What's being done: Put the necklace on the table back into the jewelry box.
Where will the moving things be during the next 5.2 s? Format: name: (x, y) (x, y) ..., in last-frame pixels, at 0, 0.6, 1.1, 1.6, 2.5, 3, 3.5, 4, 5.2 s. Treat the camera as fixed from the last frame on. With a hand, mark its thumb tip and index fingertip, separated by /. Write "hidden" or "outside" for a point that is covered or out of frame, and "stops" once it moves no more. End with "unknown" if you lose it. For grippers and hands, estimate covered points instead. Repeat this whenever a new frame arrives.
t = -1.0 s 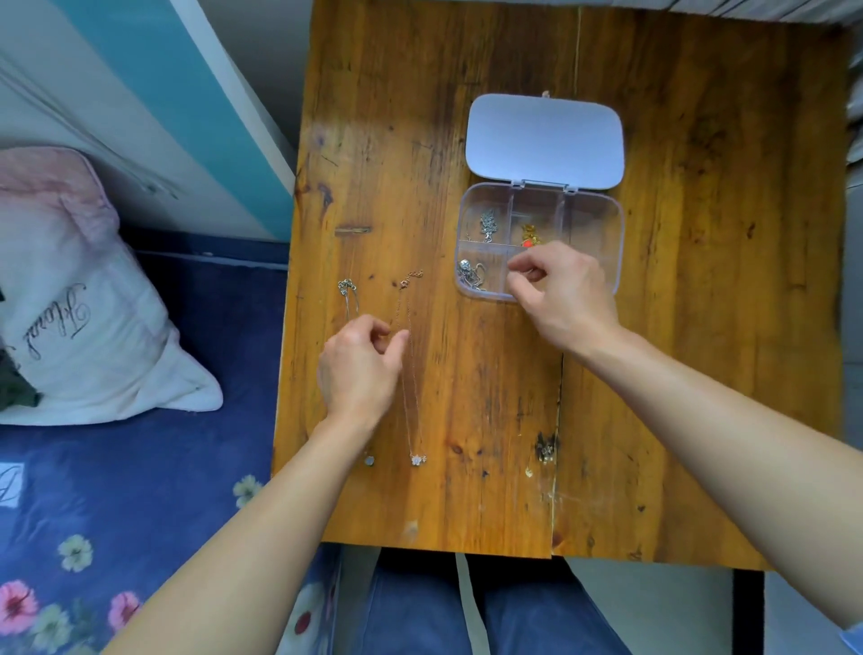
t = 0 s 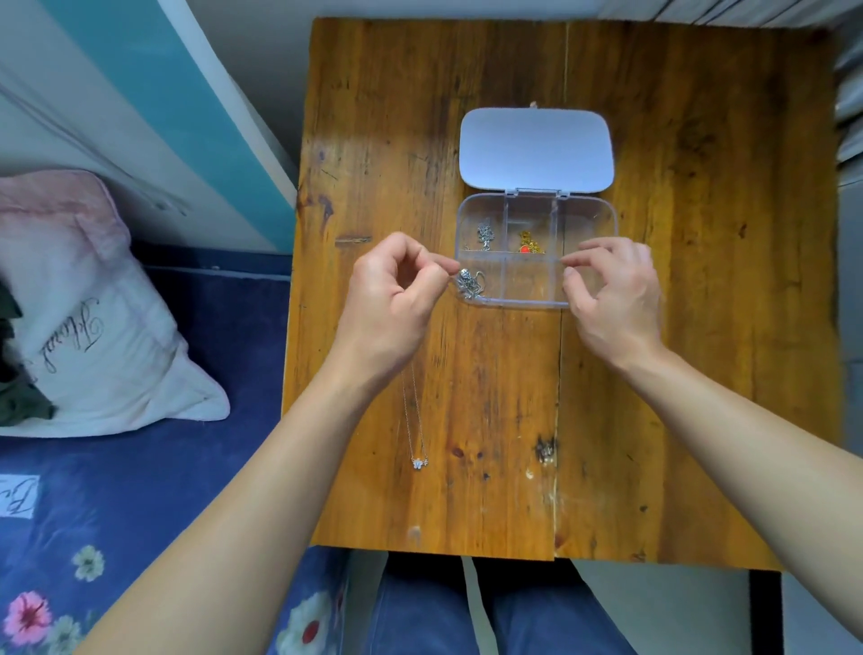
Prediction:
silver necklace with round bluish pendant: hidden (521, 264) (526, 286) stops
thin chain necklace with flower pendant: (414, 402) (414, 402) (414, 402) (414, 402) (400, 375) (602, 356) (857, 388) (861, 392) (795, 330)
left hand: (437, 265)/(434, 282) (522, 220)/(533, 225) (533, 261)/(535, 267) (412, 308)/(397, 320) (398, 293)/(393, 296) (540, 264)/(535, 261) (756, 269)/(772, 273) (773, 298)/(779, 302) (454, 231)/(460, 234)
right hand: (575, 267)/(567, 264) (600, 277)/(614, 249) (603, 277)/(609, 253) (513, 386)/(517, 376) (443, 468)/(446, 466) (592, 441)/(582, 434) (771, 462)/(776, 456) (765, 473)/(778, 460) (611, 141)/(615, 129)

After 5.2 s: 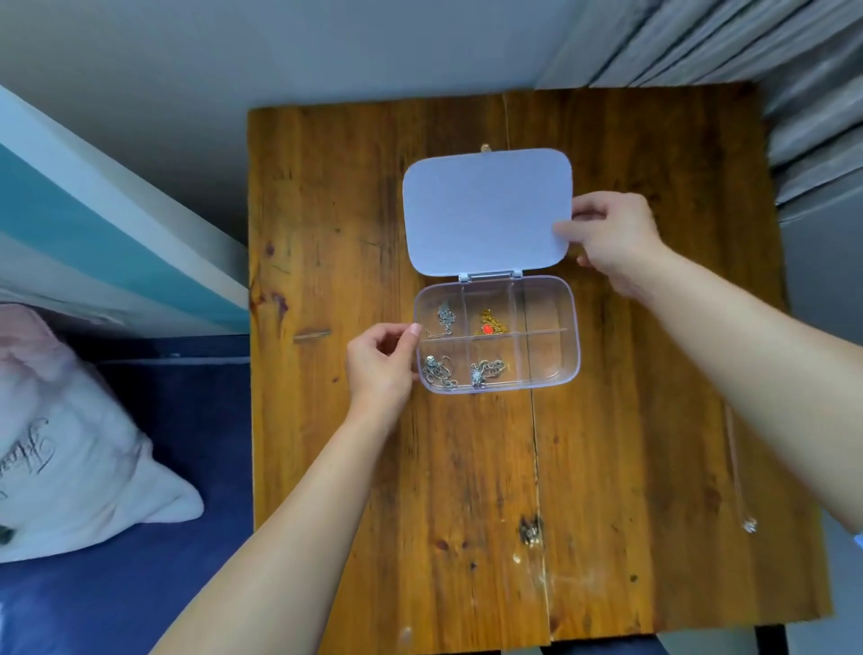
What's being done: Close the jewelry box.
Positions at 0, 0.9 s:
clear plastic jewelry box with white lid: (492, 281) (495, 336)
left hand: (412, 325)/(418, 329) (435, 349)/(419, 340)
right hand: (559, 222)/(561, 209) (578, 367)/(572, 319)

